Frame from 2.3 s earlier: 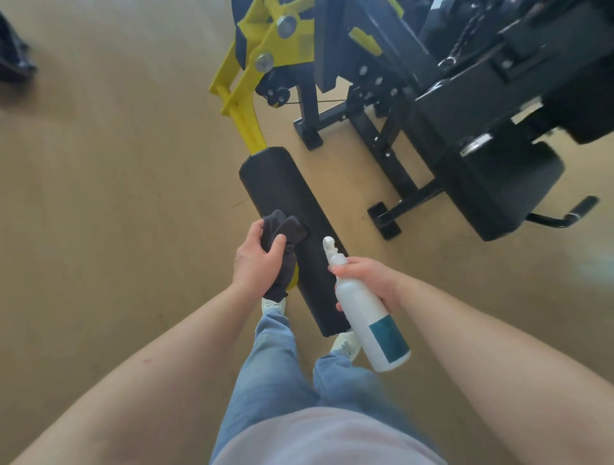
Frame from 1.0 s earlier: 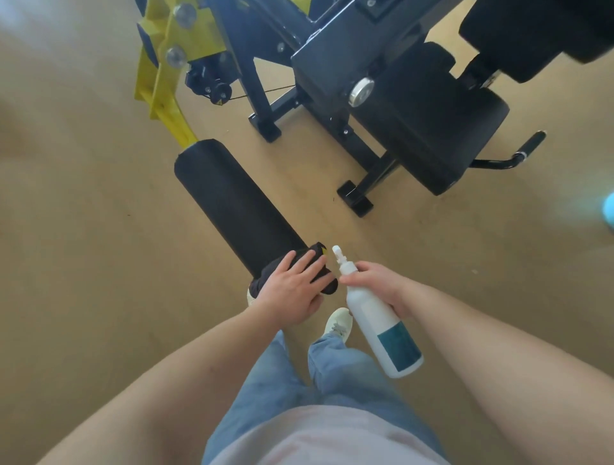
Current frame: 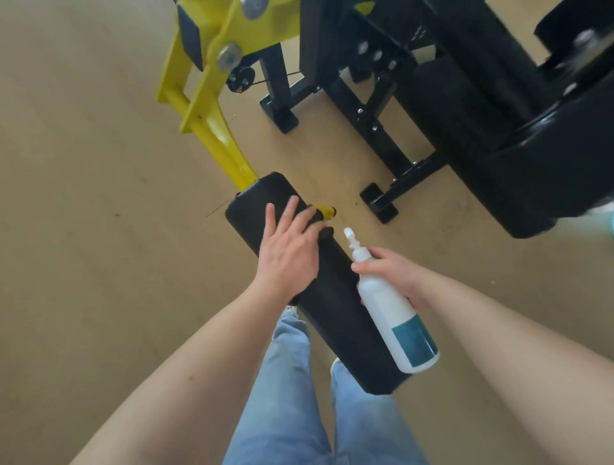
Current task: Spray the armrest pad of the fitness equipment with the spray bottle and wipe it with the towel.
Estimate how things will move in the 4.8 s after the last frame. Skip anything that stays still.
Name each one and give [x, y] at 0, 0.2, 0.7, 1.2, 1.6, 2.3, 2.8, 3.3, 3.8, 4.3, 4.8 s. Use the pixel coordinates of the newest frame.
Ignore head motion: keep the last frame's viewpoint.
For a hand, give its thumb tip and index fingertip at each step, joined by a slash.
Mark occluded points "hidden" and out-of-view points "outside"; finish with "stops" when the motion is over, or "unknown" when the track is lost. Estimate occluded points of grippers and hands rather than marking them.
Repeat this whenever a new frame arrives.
white spray bottle with teal label: [392, 311] [393, 315] [392, 318] [453, 376] [446, 373] [444, 378] [458, 400] [370, 339] [307, 305] [378, 366] [461, 435]
dark grey and yellow towel: [305, 235] [272, 202] [290, 228] [382, 344] [316, 258] [376, 330] [368, 352] [291, 305] [253, 290] [288, 323] [337, 376]
left hand: [308, 236]/[316, 222] [276, 185]/[281, 174] [306, 253]/[306, 222] [394, 375]/[401, 350] [326, 246]/[325, 224] [395, 335]/[397, 324] [358, 372]/[382, 339] [271, 297]/[262, 268] [220, 272]/[216, 252] [257, 297]/[250, 274] [307, 349]/[295, 320]
right hand: [351, 268]/[349, 261] [348, 271]/[346, 266] [351, 273]/[349, 267] [401, 333]/[392, 328] [398, 327]/[393, 319] [407, 325]/[399, 318] [405, 361]/[393, 334] [315, 300]/[312, 286] [252, 267]/[260, 259] [320, 329]/[326, 321] [399, 410]/[393, 384]

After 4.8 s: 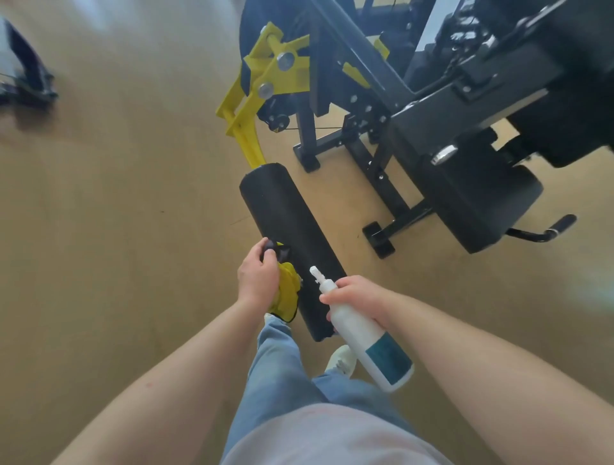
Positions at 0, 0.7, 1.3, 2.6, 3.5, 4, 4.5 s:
white spray bottle with teal label: [366, 337] [410, 379] [373, 312] [281, 216] [318, 240] [321, 238] [373, 278]
dark grey and yellow towel: [284, 283] [300, 315] [286, 280] [236, 213] [253, 179] [265, 183] [291, 233]
left hand: [265, 249]/[264, 237] [285, 278]/[283, 264] [272, 244]/[272, 234] [230, 191]/[233, 181] [246, 186]/[247, 177] [277, 191]/[280, 199] [307, 240]/[309, 249]
right hand: [319, 301]/[325, 300] [356, 346]/[359, 340] [337, 269]/[339, 275] [254, 178]/[258, 193] [296, 206]/[296, 206] [301, 208]/[302, 211] [344, 242]/[347, 263]

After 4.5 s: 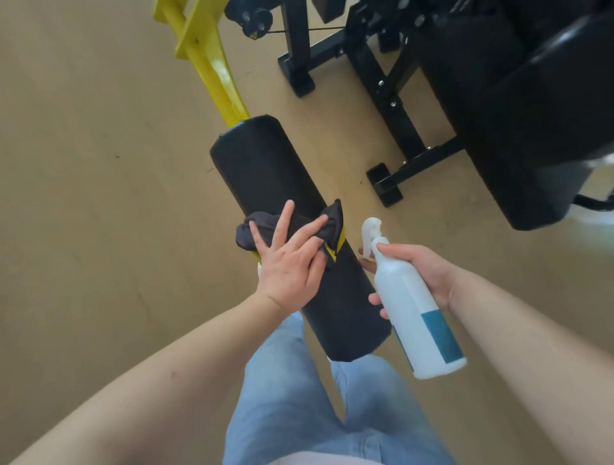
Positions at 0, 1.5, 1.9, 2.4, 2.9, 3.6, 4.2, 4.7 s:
white spray bottle with teal label: [413, 307] [431, 344] [428, 333] [426, 344] [423, 356] [423, 317] [429, 289] [413, 318]
dark grey and yellow towel: [293, 234] [296, 210] [285, 199] [305, 207] [353, 315] [295, 214] [337, 297] [291, 172]
left hand: [318, 247]/[319, 255] [326, 178]/[311, 173] [306, 156]/[300, 146] [317, 175]/[308, 171] [388, 301]/[378, 290] [315, 177]/[302, 172] [396, 310]/[375, 304] [309, 152]/[297, 156]
right hand: [372, 251]/[373, 275] [377, 296]/[370, 295] [370, 290]/[373, 297] [376, 292]/[372, 292] [396, 294]/[393, 314] [388, 267]/[393, 233] [400, 257]/[393, 218] [370, 283]/[370, 269]

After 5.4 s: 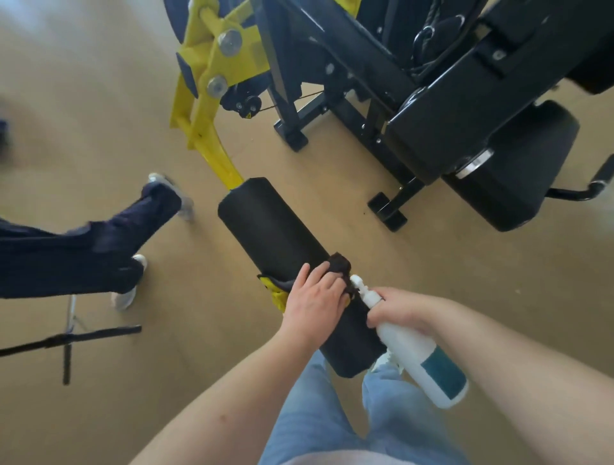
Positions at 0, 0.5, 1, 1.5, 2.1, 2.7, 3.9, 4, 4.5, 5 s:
white spray bottle with teal label: [414, 350] [405, 356] [296, 258] [285, 257] [365, 320] [445, 407] [337, 271] [322, 258] [308, 249] [361, 290]
dark grey and yellow towel: [305, 285] [284, 256] [232, 240] [218, 235] [256, 267] [300, 297] [256, 250] [254, 247] [233, 208] [251, 202]
left hand: [343, 293]/[338, 289] [283, 261]/[284, 250] [208, 222]/[216, 209] [198, 217]/[207, 207] [236, 242]/[244, 230] [287, 265]/[297, 252] [240, 224]/[250, 214] [239, 222]/[246, 210] [217, 189]/[225, 173] [279, 205]/[274, 197]
right hand: [369, 327]/[366, 313] [353, 339]/[347, 325] [248, 236]/[257, 225] [240, 238]/[253, 228] [310, 296]/[316, 285] [388, 390]/[389, 370] [294, 231]/[298, 234] [283, 221]/[285, 223] [275, 208]/[289, 213] [325, 250]/[333, 244]

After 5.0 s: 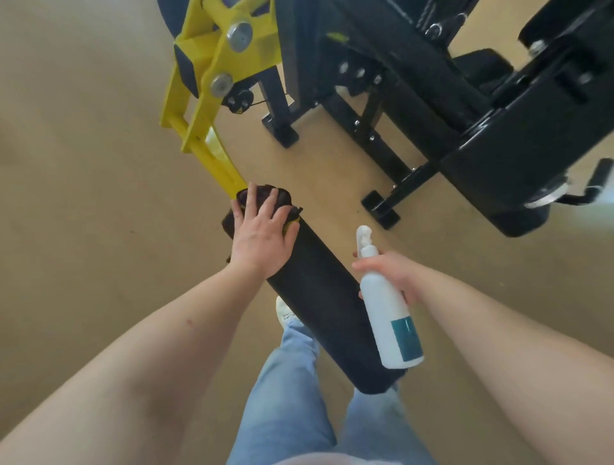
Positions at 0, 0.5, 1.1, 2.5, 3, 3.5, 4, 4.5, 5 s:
white spray bottle with teal label: [388, 309] [458, 362] [471, 389] [449, 393] [458, 397] [425, 340] [362, 296] [364, 300] [421, 347]
dark grey and yellow towel: [265, 216] [322, 296] [380, 350] [341, 286] [364, 345] [299, 261] [256, 215] [248, 213] [289, 256]
left hand: [297, 220]/[288, 209] [363, 296]/[352, 291] [428, 366]/[420, 359] [366, 288]/[356, 279] [398, 355]/[395, 343] [317, 256]/[312, 244] [256, 187]/[255, 181] [252, 207]/[253, 199] [323, 250]/[320, 243]
right hand: [349, 267]/[353, 258] [418, 321]/[412, 308] [435, 348]/[424, 329] [413, 353]/[409, 344] [419, 362]/[411, 352] [377, 315]/[387, 309] [319, 263]/[330, 255] [321, 260]/[326, 259] [374, 302]/[378, 295]

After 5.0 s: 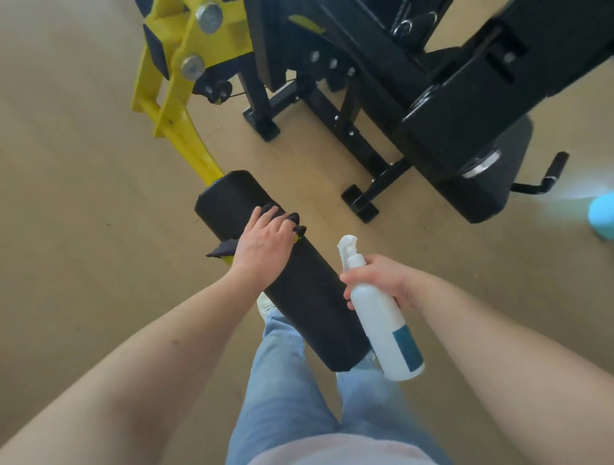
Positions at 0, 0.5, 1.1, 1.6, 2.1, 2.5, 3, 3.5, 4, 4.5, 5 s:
white spray bottle with teal label: [382, 319] [445, 390] [431, 372] [384, 309] [374, 313] [406, 344] [430, 365] [415, 368] [424, 365] [343, 289] [313, 266]
dark grey and yellow towel: [259, 237] [309, 290] [321, 302] [279, 250] [236, 206] [251, 232] [322, 289] [323, 303] [305, 277] [242, 236] [229, 229]
left hand: [292, 231]/[290, 225] [359, 292]/[350, 290] [379, 308]/[359, 308] [309, 234]/[304, 234] [256, 163]/[246, 177] [300, 229]/[301, 231] [389, 312]/[371, 315] [362, 313]/[362, 299] [319, 281]/[313, 260] [246, 234]/[240, 211] [234, 221]/[232, 205]
right hand: [339, 278]/[344, 273] [398, 339]/[399, 332] [394, 326]/[392, 311] [339, 272]/[337, 257] [335, 277]/[341, 270] [366, 309]/[373, 307] [404, 328]/[394, 321] [381, 330]/[379, 328] [375, 340]/[364, 325] [299, 258]/[292, 242] [273, 226]/[282, 223]

